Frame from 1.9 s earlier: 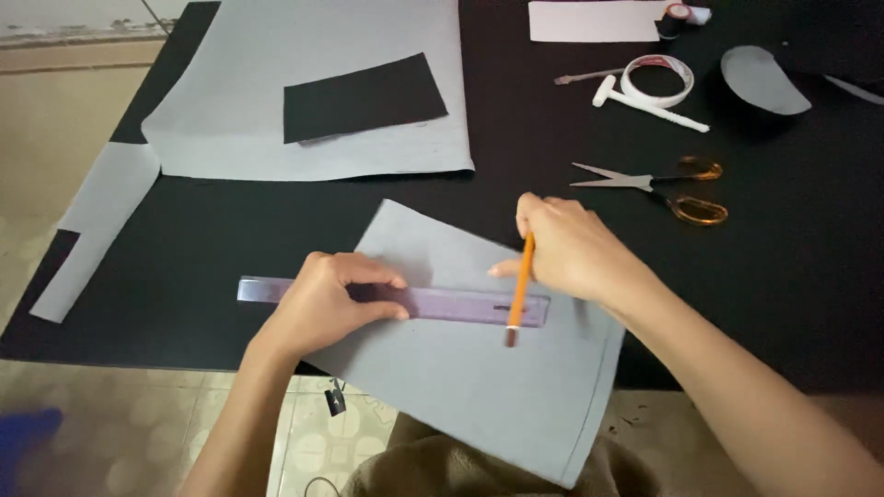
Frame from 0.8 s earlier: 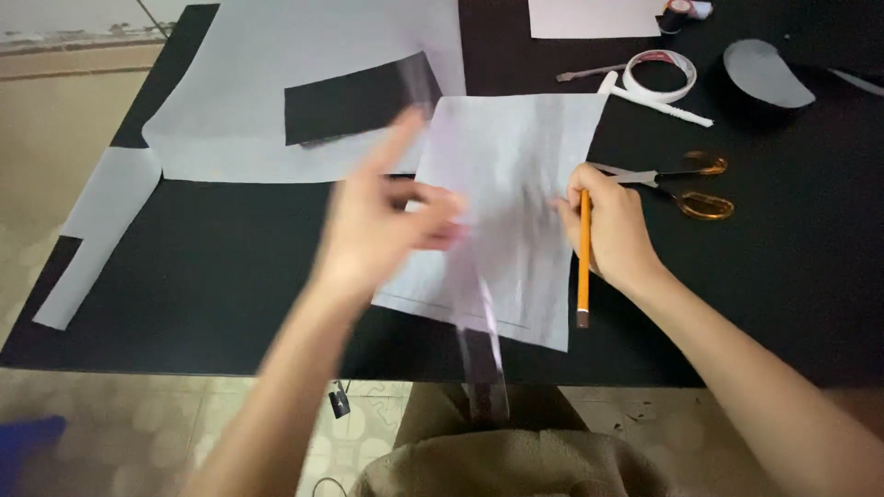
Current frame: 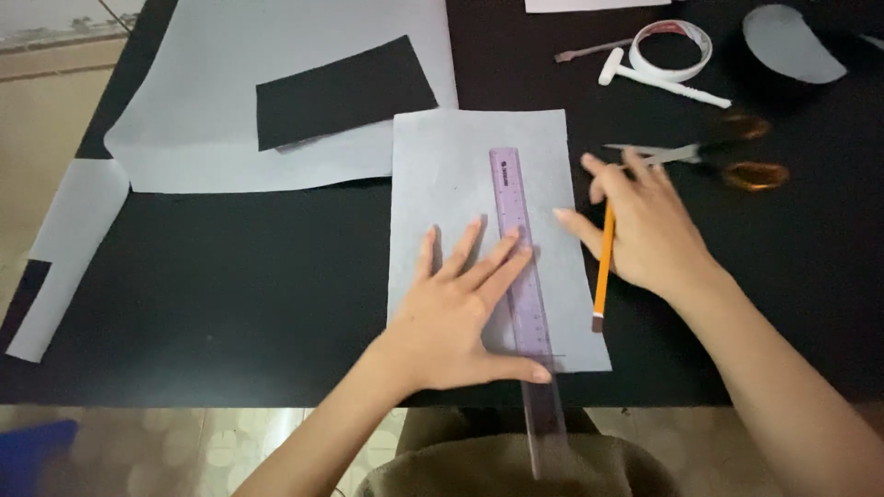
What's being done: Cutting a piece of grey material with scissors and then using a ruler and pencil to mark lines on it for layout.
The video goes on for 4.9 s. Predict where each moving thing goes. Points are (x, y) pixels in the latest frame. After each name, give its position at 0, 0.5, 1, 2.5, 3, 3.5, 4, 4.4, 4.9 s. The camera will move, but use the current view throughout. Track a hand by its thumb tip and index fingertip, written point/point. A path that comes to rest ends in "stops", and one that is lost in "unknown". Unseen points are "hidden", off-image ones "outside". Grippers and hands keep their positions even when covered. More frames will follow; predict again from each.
transparent purple ruler: (526, 297) (540, 277) (536, 272) stops
orange pencil: (605, 262) (601, 274) (599, 275) (600, 276) (672, 264) (712, 310) (704, 319) stops
left hand: (542, 381)/(532, 245) (553, 380)/(548, 254) (551, 376)/(547, 247) (552, 366)/(543, 242) stops
right hand: (562, 219)/(582, 167) (555, 230)/(558, 177) (554, 229)/(556, 177) (554, 229)/(556, 180) (612, 179)/(588, 179) (580, 317)/(623, 340) (576, 327)/(625, 353) (573, 327)/(629, 349) (570, 331)/(620, 353)

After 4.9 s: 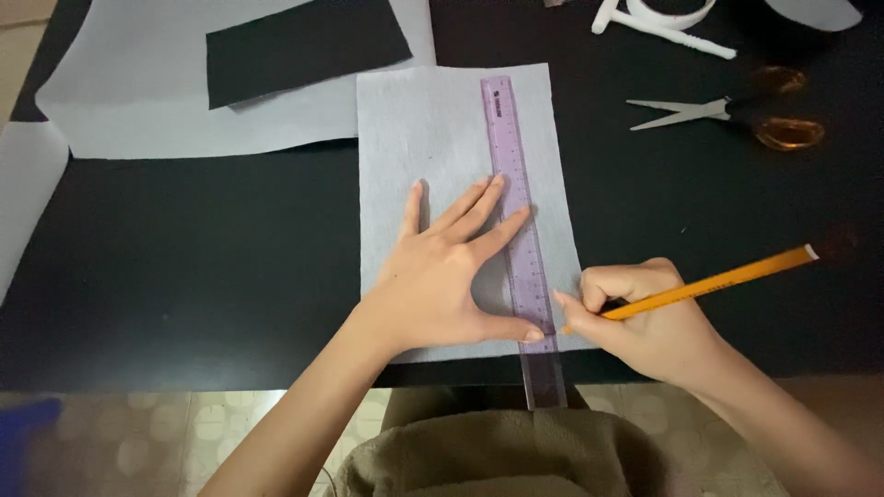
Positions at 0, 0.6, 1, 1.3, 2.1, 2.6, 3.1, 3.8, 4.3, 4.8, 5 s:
orange pencil: (695, 289) (698, 287) (697, 288) (697, 292) (696, 290) (694, 290) (690, 288) (669, 255) (651, 166) (658, 173) (661, 178)
left hand: (539, 338)/(530, 209) (537, 340)/(528, 208) (537, 340)/(527, 208) (540, 339)/(517, 195) stops
right hand: (556, 305)/(608, 328) (558, 303)/(607, 327) (556, 305)/(609, 327) (555, 305)/(612, 326) (557, 306)/(605, 329) (556, 306)/(604, 329) (554, 308)/(608, 327) (546, 287)/(596, 305) (543, 194)/(578, 223) (544, 181)/(567, 218) (545, 181)/(572, 221)

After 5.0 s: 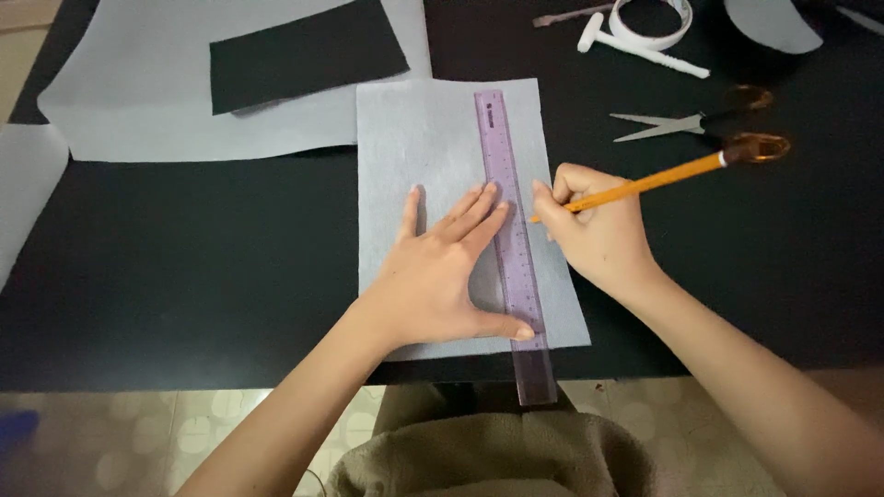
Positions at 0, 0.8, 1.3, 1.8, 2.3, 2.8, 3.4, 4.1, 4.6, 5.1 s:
small rectangular grey fabric sheet: (460, 208) (460, 208) (466, 230) (489, 264) (491, 233) stops
transparent purple ruler: (511, 239) (508, 236) (395, 185) (436, 308) (482, 303) (508, 279) stops
orange pencil: (641, 185) (697, 285) (633, 286) (596, 256) (621, 200) (598, 217) (605, 218) stops
left hand: (528, 338)/(504, 203) (524, 335)/(502, 199) (428, 238)/(412, 175) (460, 313)/(460, 213) (515, 323)/(458, 199) (527, 301)/(490, 175) (520, 304)/(491, 178) (518, 302)/(491, 177) (519, 312)/(491, 175) (517, 313)/(490, 176)
right hand: (535, 188)/(560, 226) (573, 241)/(576, 280) (586, 282)/(592, 201) (568, 216)/(574, 181) (596, 145)/(579, 126) (572, 172)/(563, 146) stops

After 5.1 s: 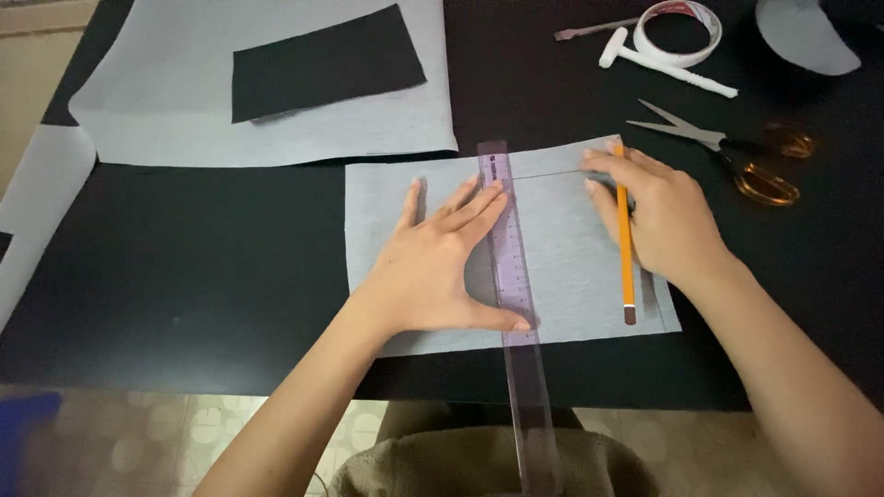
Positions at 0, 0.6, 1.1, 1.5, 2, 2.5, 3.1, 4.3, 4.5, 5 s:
transparent purple ruler: (515, 298) (516, 299) (519, 301) (517, 300) (518, 300) (518, 300) (517, 299) (519, 304) (515, 303) (492, 291)
orange pencil: (624, 232) (633, 230) (634, 181) (621, 190) (615, 192) (607, 194) (599, 202) (689, 355) (728, 317) (705, 222)
left hand: (524, 332)/(504, 192) (525, 333)/(504, 191) (527, 331)/(505, 191) (525, 331)/(503, 190) (525, 332)/(506, 190) (523, 332)/(507, 191) (526, 334)/(505, 191) (533, 333)/(505, 201) (527, 332)/(503, 198) (510, 294)/(500, 188)
right hand: (590, 188)/(581, 160) (596, 180)/(585, 160) (542, 153)/(548, 170) (533, 163)/(540, 182) (531, 167)/(536, 181) (528, 168)/(535, 186) (525, 173)/(532, 192) (569, 328)/(588, 365) (608, 285)/(619, 311) (698, 148)/(650, 140)

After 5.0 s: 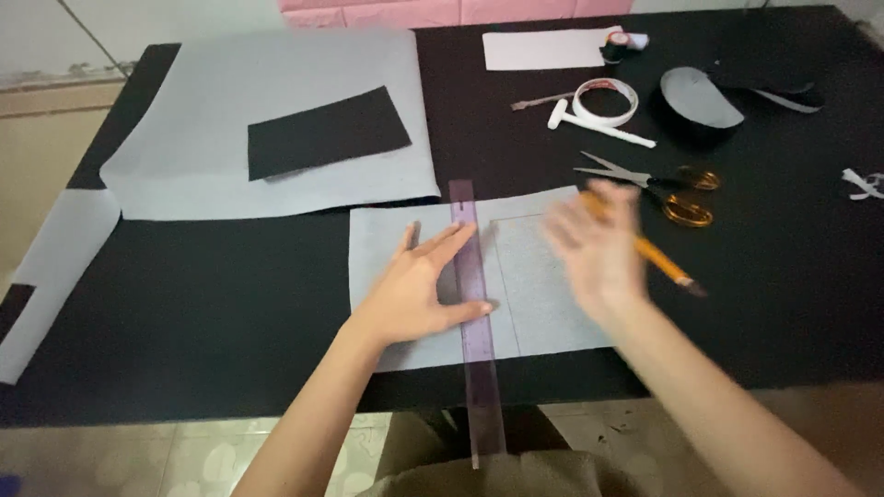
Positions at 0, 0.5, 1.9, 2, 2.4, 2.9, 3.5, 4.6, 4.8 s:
orange pencil: (641, 244) (624, 269) (684, 284) (693, 281) (552, 325) (517, 362) (532, 300) (614, 289) (575, 307)
left hand: (490, 312)/(476, 226) (490, 314)/(479, 226) (486, 312)/(469, 217) (487, 314)/(468, 219) (487, 314)/(465, 217) (484, 314)/(446, 190) (472, 319)/(439, 198) (475, 311)/(441, 198) (475, 312)/(445, 201)
right hand: (625, 187)/(592, 184) (601, 214)/(540, 221) (647, 254)/(684, 222) (670, 251)/(727, 207) (508, 316)/(510, 247) (475, 360)/(476, 267) (511, 298)/(536, 225) (579, 272)/(640, 206) (535, 281)/(570, 198)

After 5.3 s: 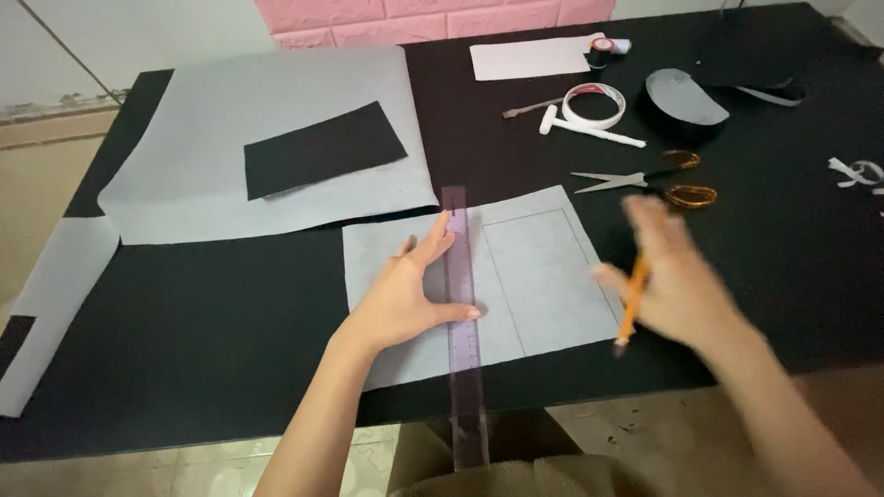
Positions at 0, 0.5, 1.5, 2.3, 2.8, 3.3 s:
transparent purple ruler: (461, 316) (457, 316) (356, 317) (218, 311) (205, 328) (199, 330)
orange pencil: (635, 291) (720, 262) (597, 210) (580, 222) stops
scissors with amber handles: (645, 179) (645, 179) (645, 179) (685, 195) (702, 197) (710, 195)
left hand: (478, 315)/(445, 210) (471, 320)/(457, 225) (372, 325)/(392, 270) (237, 284)/(246, 260) (227, 312)/(221, 285) (195, 317)/(195, 308)
right hand: (595, 276)/(622, 201) (684, 235)/(719, 184) (609, 193)/(583, 174) (679, 217)/(669, 184) (696, 207)/(690, 189) (697, 201)/(708, 180)

